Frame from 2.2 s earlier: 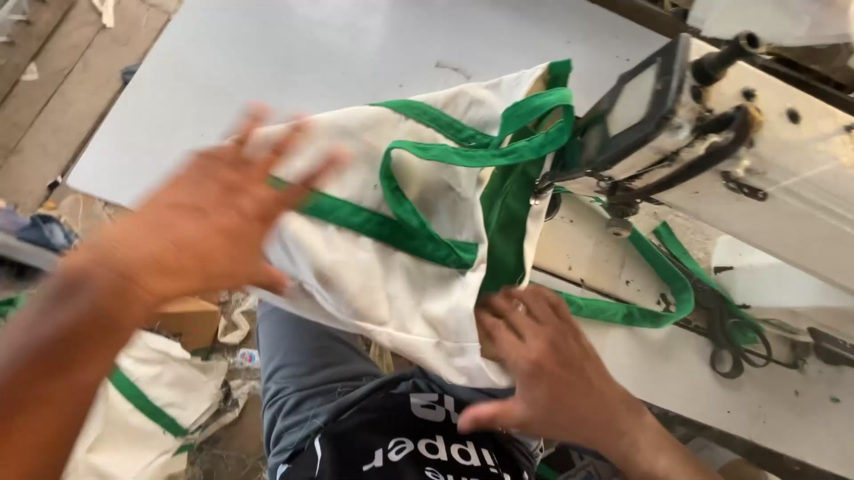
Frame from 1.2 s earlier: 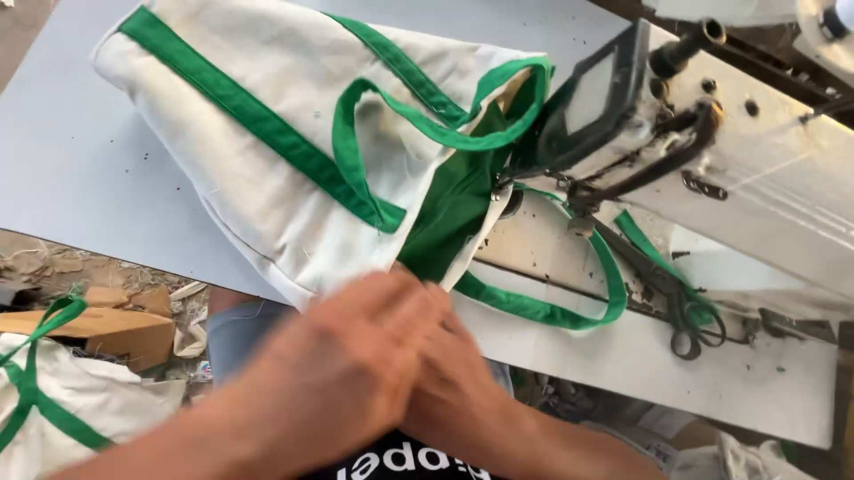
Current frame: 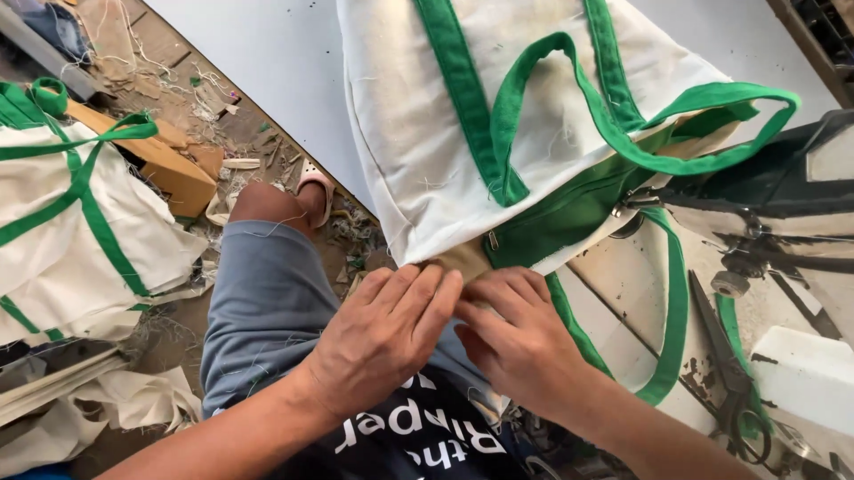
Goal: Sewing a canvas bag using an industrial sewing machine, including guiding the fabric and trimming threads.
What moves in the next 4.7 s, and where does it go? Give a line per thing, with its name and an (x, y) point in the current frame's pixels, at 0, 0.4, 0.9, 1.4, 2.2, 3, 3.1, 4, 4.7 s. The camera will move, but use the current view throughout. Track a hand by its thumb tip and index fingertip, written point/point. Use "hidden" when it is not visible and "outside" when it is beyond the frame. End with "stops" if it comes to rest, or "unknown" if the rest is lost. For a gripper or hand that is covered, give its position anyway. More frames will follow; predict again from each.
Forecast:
white canvas tote bag with green handles: (520, 120) (495, 139) (490, 131) (514, 135) (520, 141) (516, 139) (517, 135) (527, 153) (520, 144)
large black scissors: (731, 373) (731, 373) (724, 340) (620, 361) (662, 355) (696, 438) stops
loose white thread: hidden hidden (547, 353) (548, 351) (287, 337) stops
left hand: (436, 309)/(459, 280) (489, 317)/(514, 300) (497, 366)/(510, 358) (506, 379)/(512, 368) (382, 405)/(375, 405) (462, 307)/(452, 317) (468, 302)/(447, 317) (461, 285)/(438, 315) (441, 291)/(460, 297)
right hand: (469, 319)/(463, 314) (490, 447)/(498, 426) (722, 351)/(736, 337) (578, 367)/(611, 365) (626, 349)/(649, 367) (569, 287)/(540, 269) (559, 275)/(532, 261) (538, 263)/(529, 258) (534, 273)/(528, 268)

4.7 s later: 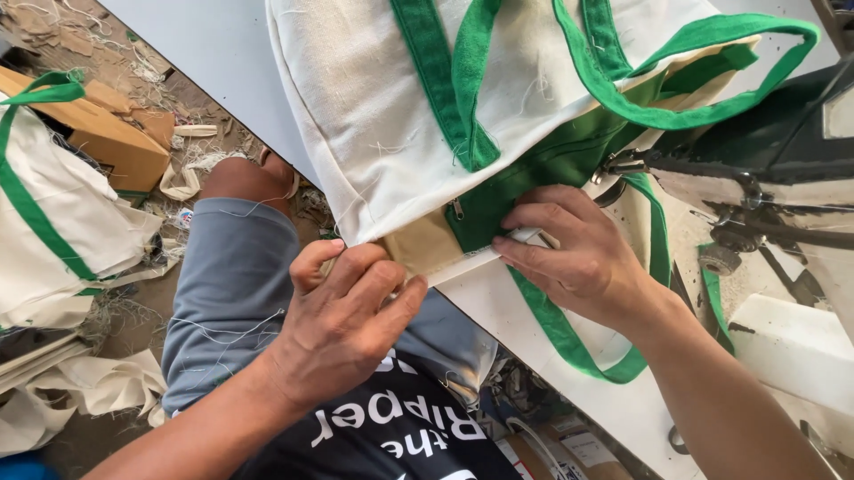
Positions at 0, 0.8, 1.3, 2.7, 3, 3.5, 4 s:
white canvas tote bag with green handles: (487, 100) (492, 85) (491, 85) (488, 86) (484, 89) (418, 121) (437, 126)
left hand: (396, 277)/(418, 283) (394, 270)/(404, 278) (393, 267)/(400, 273) (396, 266)/(378, 284) (394, 264)/(387, 283) (524, 398)/(510, 373) (512, 331)/(526, 303)
right hand: (504, 251)/(496, 246) (475, 158)/(494, 164) (511, 195)/(506, 192) (495, 237)/(497, 239) (493, 224)/(493, 224) (503, 346)/(508, 311) (506, 360)/(505, 328)

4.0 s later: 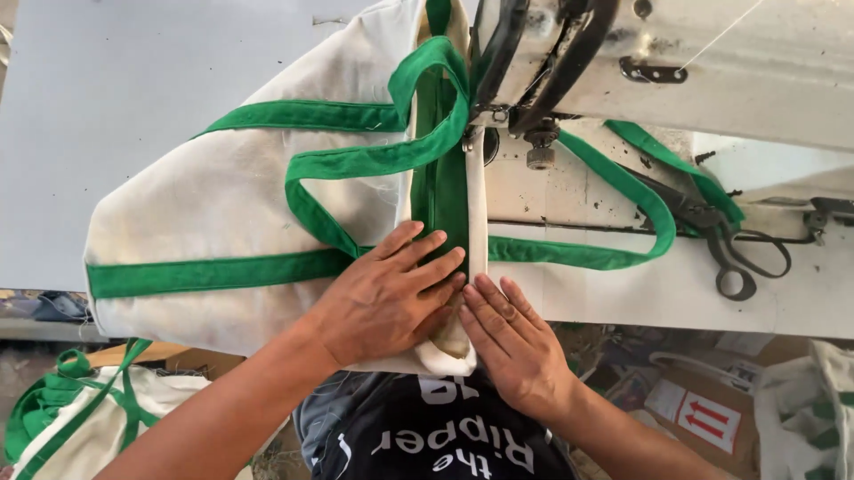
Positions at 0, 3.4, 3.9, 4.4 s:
white canvas tote bag with green handles: (314, 207) (385, 180) (351, 168) (292, 128)
right hand: (478, 330)/(459, 307) (456, 252)/(451, 239) (460, 243)/(452, 239) (478, 252)/(465, 245)

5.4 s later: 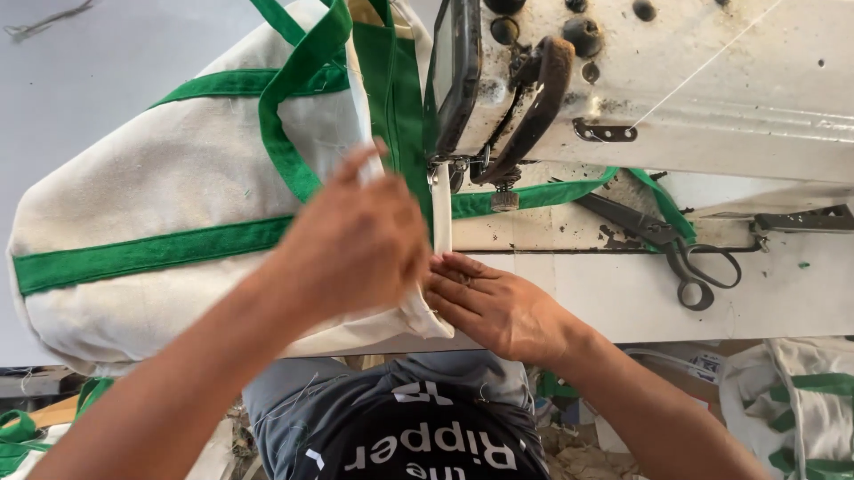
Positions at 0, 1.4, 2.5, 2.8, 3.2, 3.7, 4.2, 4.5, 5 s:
white canvas tote bag with green handles: (254, 193) (243, 205) (233, 128) (276, 147) (256, 136) (241, 123) (225, 111) (212, 106) (223, 120)
right hand: (446, 309)/(416, 287) (445, 297)/(424, 295) (454, 231)/(419, 222) (435, 234)/(418, 224) (448, 242)/(418, 224) (437, 246)/(413, 223) (415, 243)/(405, 215) (415, 244)/(402, 202) (412, 243)/(409, 215)

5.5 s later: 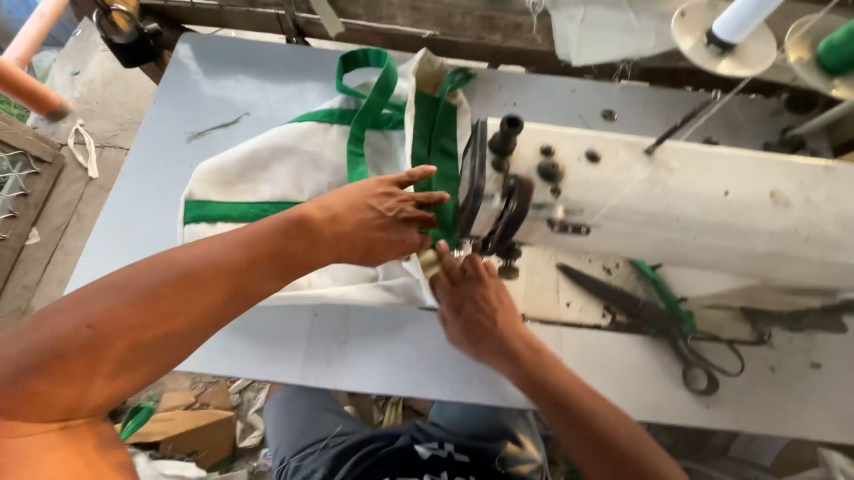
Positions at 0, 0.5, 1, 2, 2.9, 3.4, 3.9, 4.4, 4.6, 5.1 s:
white canvas tote bag with green handles: (327, 180) (329, 255) (332, 255) (325, 264) (342, 261) (336, 264) (343, 261) (341, 271) (335, 274) (322, 277)
left hand: (405, 256)/(417, 245) (428, 416)/(421, 413) (435, 380)/(453, 334) (202, 265)/(195, 276) (434, 347)/(431, 348) (442, 353)/(433, 354) (449, 345)/(441, 359) (444, 353)/(437, 356) (432, 370)/(424, 350) (431, 408)/(429, 424)
right hand: (443, 308)/(441, 289) (453, 363)/(439, 348) (437, 403)/(438, 400) (434, 408)/(429, 401) (446, 318)/(426, 304) (438, 314)/(443, 307) (440, 306)/(446, 297) (436, 311)/(433, 306) (447, 319)/(430, 314) (456, 379)/(436, 342)

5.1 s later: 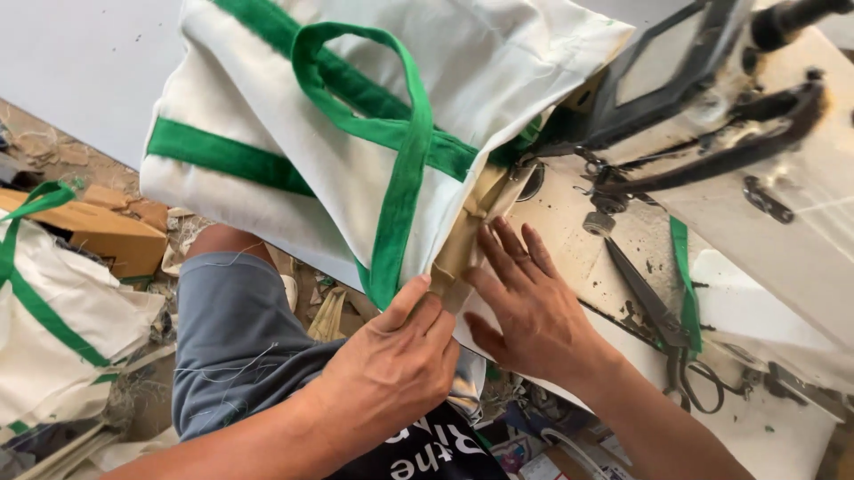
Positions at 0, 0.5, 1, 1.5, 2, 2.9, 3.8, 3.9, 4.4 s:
white canvas tote bag with green handles: (367, 127) (371, 112) (372, 111) (373, 98) (383, 96) (382, 109) (370, 103) (373, 98) (372, 94)
left hand: (441, 336)/(428, 350) (486, 277)/(477, 270) (481, 260)/(468, 248) (486, 223)/(471, 235) (490, 217)/(480, 235) (511, 230)/(482, 236) (476, 235)/(505, 219) (479, 225)/(512, 213) (481, 221)/(507, 211)
right hand: (467, 313)/(466, 265) (467, 319)/(462, 283) (449, 331)/(460, 295) (458, 333)/(464, 324) (458, 333)/(462, 318) (463, 332)/(461, 311) (477, 322)/(468, 282) (484, 305)/(476, 277) (472, 298)/(470, 272)

